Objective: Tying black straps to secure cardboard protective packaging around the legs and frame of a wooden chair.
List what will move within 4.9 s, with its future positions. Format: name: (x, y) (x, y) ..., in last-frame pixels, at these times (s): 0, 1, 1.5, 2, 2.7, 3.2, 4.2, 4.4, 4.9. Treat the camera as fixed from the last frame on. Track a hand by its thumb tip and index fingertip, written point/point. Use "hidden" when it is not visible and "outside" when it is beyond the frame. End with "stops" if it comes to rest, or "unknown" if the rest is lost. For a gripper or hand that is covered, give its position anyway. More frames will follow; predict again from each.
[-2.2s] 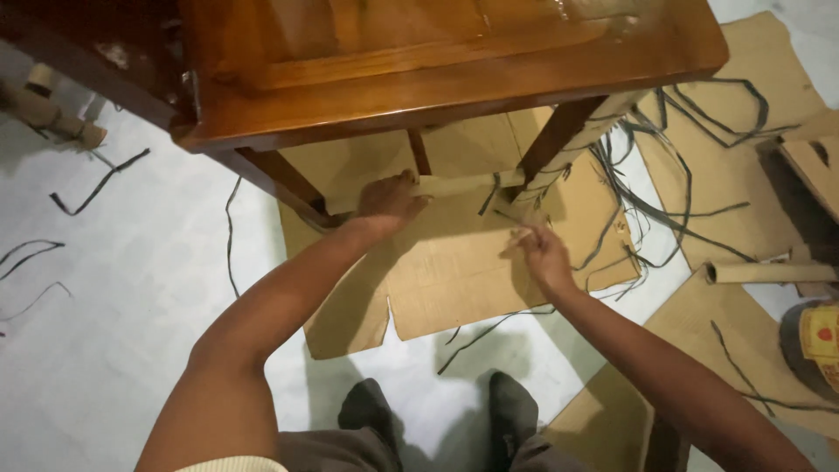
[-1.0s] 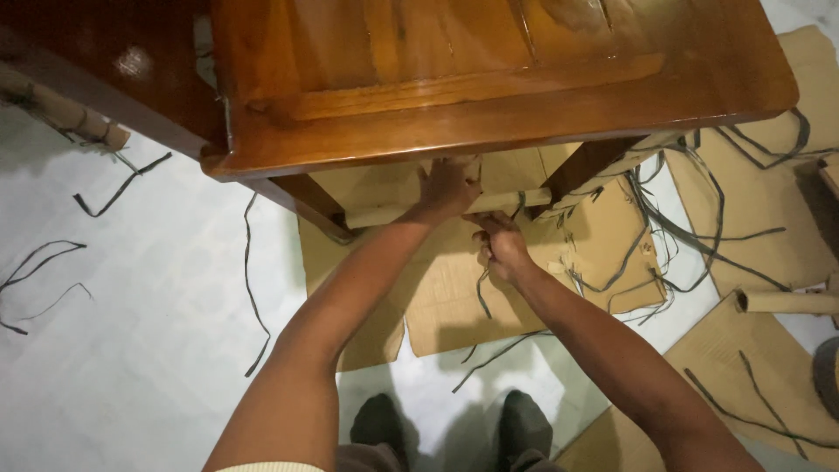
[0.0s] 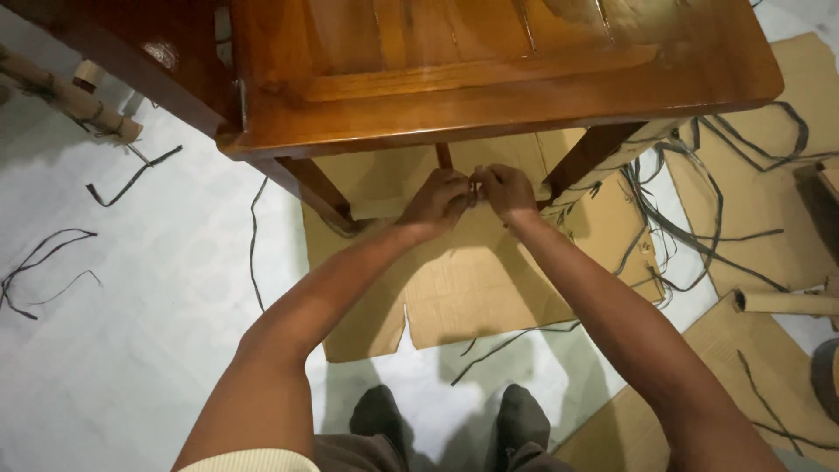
left hand: (471, 201)/(472, 200) (470, 204)/(470, 201) (471, 201)/(470, 202) (469, 183)/(468, 183) (470, 192)/(471, 189) (471, 202)/(475, 197) (472, 209)/(474, 191) (470, 201)/(471, 197) (452, 179)/(453, 174)
right hand: (479, 170)/(473, 185) (486, 227)/(486, 216) (473, 222)/(472, 222) (480, 229)/(478, 234) (478, 219)/(479, 219) (483, 195)/(482, 186) (484, 196)/(479, 200) (483, 194)/(480, 198) (484, 216)/(486, 214)

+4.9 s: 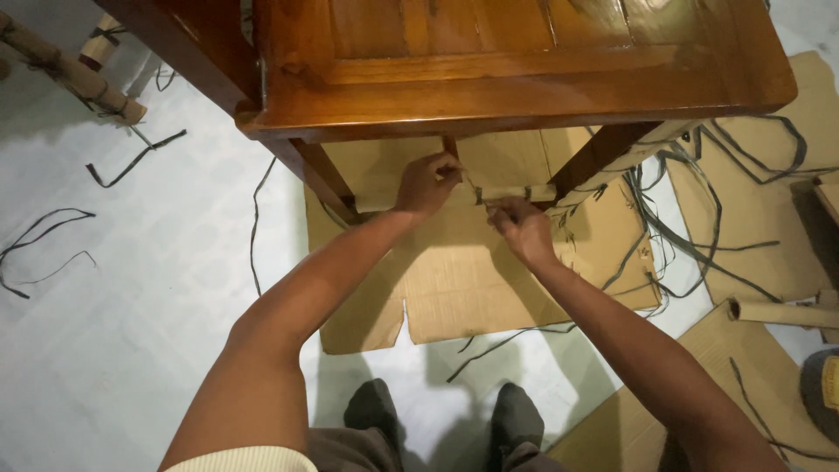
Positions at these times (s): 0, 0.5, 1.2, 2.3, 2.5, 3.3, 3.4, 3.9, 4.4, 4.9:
left hand: (459, 175)/(460, 170) (457, 168)/(458, 164) (472, 191)/(478, 191) (466, 195)/(469, 194) stops
right hand: (490, 213)/(492, 211) (493, 228)/(485, 225) (486, 199)/(481, 192) (480, 198)/(479, 199) (479, 194)/(482, 195) (476, 200)/(475, 196) stops

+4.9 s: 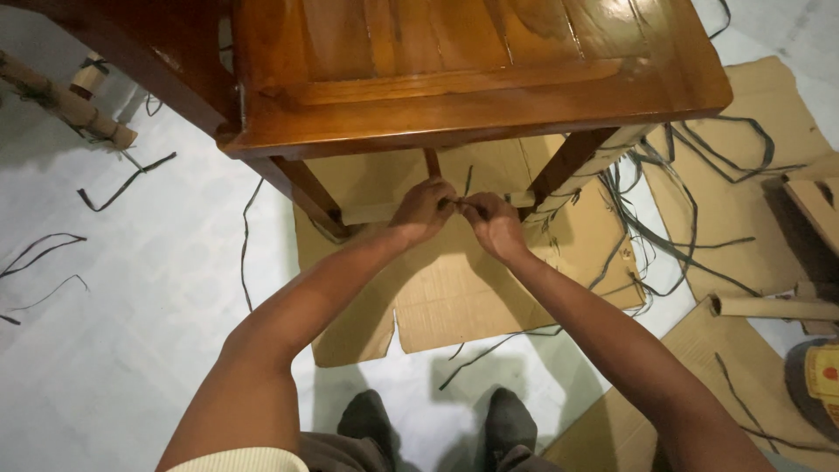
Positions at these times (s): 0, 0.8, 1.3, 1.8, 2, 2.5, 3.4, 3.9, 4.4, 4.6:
black strap: (321, 231) (321, 231) (321, 231) (321, 231) (321, 231) (321, 231) (399, 278) (460, 261) (447, 261) (439, 257)
left hand: (452, 208)/(455, 203) (452, 200)/(451, 197) (451, 202)/(451, 196) (439, 260)/(441, 248) (396, 280)/(395, 272) (339, 270)/(345, 252) (455, 270)/(456, 250) (427, 224)/(435, 197) (434, 215)/(430, 200) (439, 202)/(427, 215)
right hand: (463, 207)/(463, 201) (474, 237)/(469, 237) (472, 254)/(479, 263) (471, 296)/(471, 297) (466, 298)/(463, 300) (454, 305)/(449, 304) (451, 259)/(444, 243) (470, 254)/(467, 257) (455, 237)/(451, 228) (446, 229)/(445, 221)

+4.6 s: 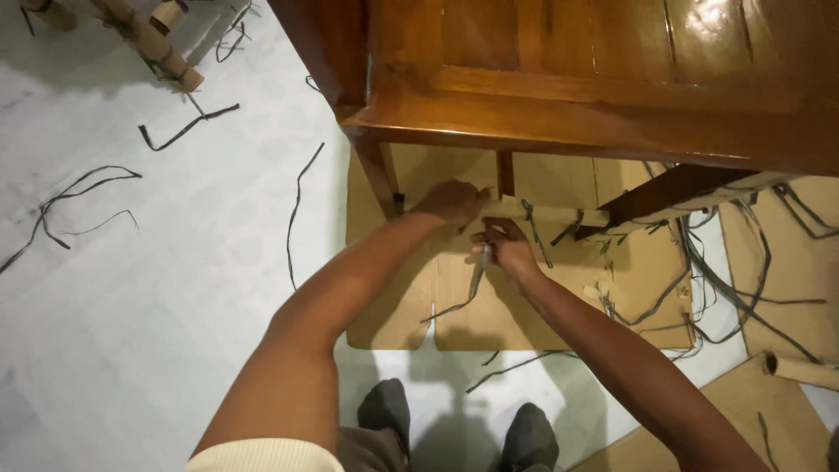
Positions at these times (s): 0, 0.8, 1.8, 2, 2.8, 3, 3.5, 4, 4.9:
black strap: (484, 256) (481, 225) (488, 202) (488, 203) (486, 209) (485, 212) (485, 209) (485, 214) (488, 204)
left hand: (487, 200)/(470, 211) (488, 184)/(481, 184) (475, 204)/(481, 208) (475, 198)/(480, 196) (479, 199)/(480, 193) (481, 199)/(481, 192) (481, 205)/(484, 202) stops
right hand: (487, 228)/(486, 219) (483, 245)/(476, 247) (506, 171)/(495, 192) (494, 231)/(491, 246) (479, 233)/(471, 232) (480, 237)/(475, 240) (486, 242)/(485, 247) (486, 231)/(493, 255) (501, 202)/(501, 197)

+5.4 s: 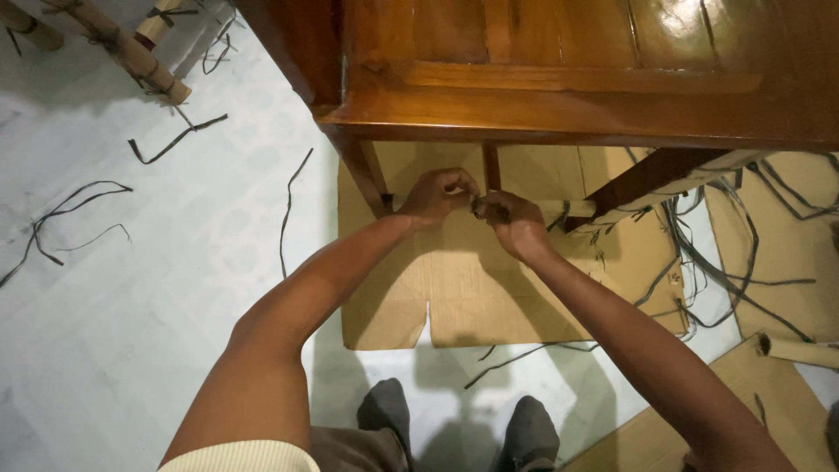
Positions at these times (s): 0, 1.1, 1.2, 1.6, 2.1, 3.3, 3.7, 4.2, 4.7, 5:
left hand: (474, 200)/(476, 194) (456, 174)/(457, 174) (457, 173)/(458, 171) (460, 172)/(462, 174) (468, 193)/(472, 191) (465, 205)/(467, 199) (466, 205)/(466, 200) (464, 203)/(467, 197) (463, 199)/(470, 196) (460, 209)/(465, 200)
right hand: (492, 207)/(482, 199) (491, 225)/(485, 215) (490, 227)/(483, 216) (489, 230)/(481, 221) (486, 214)/(477, 207) (480, 199)/(481, 196) (477, 201)/(473, 198) stops

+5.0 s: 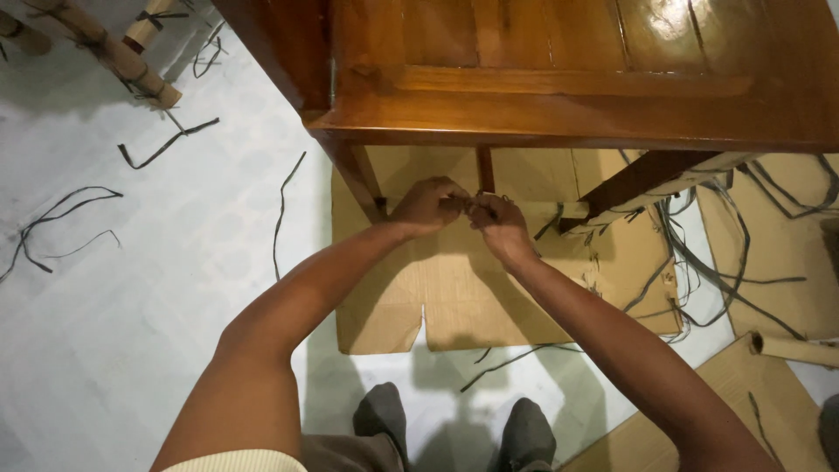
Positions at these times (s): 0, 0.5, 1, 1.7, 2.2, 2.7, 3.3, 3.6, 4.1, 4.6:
left hand: (457, 210)/(462, 202) (457, 208)/(458, 204) (455, 201)/(458, 197) (455, 200)/(456, 195) (455, 201)/(456, 196) (457, 199)/(456, 196) (455, 199)/(454, 194) (450, 203)/(456, 187) (430, 261)/(438, 245) (370, 273)/(368, 259)
right hand: (475, 208)/(473, 205) (471, 210)/(471, 203) (478, 230)/(479, 220) (478, 237)/(477, 246) (484, 239)/(478, 244) (480, 243)/(475, 246) (481, 270)/(482, 272) (485, 280)/(482, 282) (482, 293)/(480, 292) (482, 303)/(481, 301)

